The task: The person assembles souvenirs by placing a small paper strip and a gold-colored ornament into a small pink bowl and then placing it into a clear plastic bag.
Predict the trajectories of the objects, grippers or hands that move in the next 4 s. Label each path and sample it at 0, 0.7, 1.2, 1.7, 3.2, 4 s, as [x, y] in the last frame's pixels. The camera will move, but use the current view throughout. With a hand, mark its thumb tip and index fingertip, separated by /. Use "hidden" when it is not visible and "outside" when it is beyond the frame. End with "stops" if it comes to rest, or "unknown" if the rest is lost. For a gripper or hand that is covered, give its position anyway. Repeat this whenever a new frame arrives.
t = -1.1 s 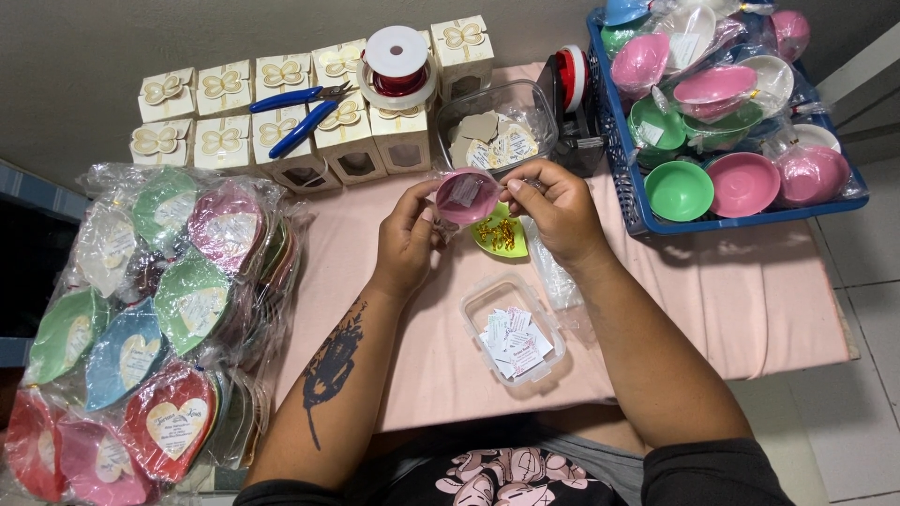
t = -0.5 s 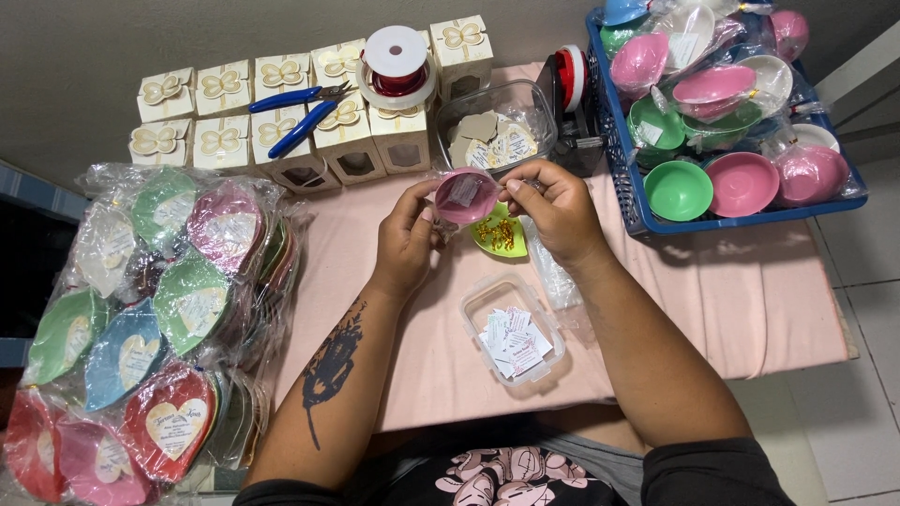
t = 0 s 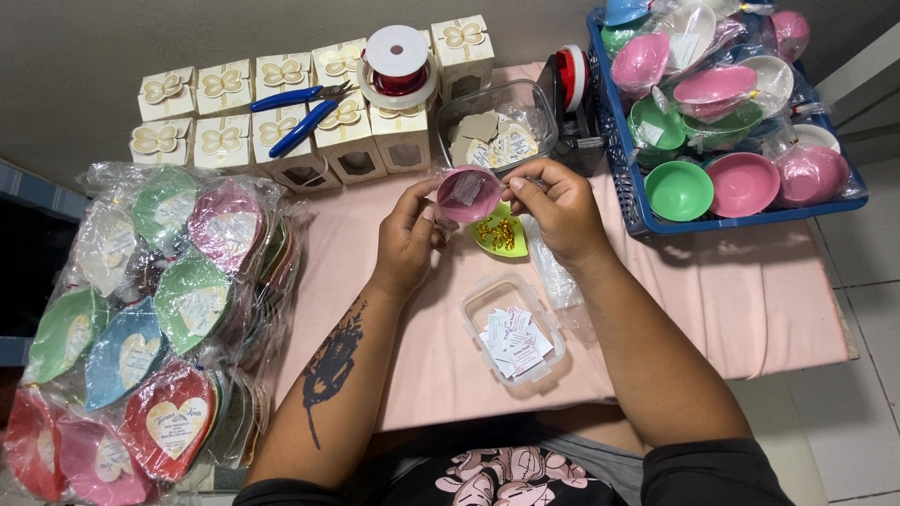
small pink bowl in clear plastic bag: [468, 194] [476, 177] [481, 162] [569, 153] [743, 58] [749, 71]
left hand: [424, 211]/[439, 185] [425, 208]/[440, 184] [433, 212]/[449, 189] [440, 214]/[455, 196] [443, 210]/[456, 196] [464, 233]/[477, 217]
right hand: [513, 177]/[505, 175] [525, 168]/[517, 169] [509, 183]/[506, 164] [606, 147]/[612, 146] [772, 78]/[767, 79] [601, 312]/[604, 316]

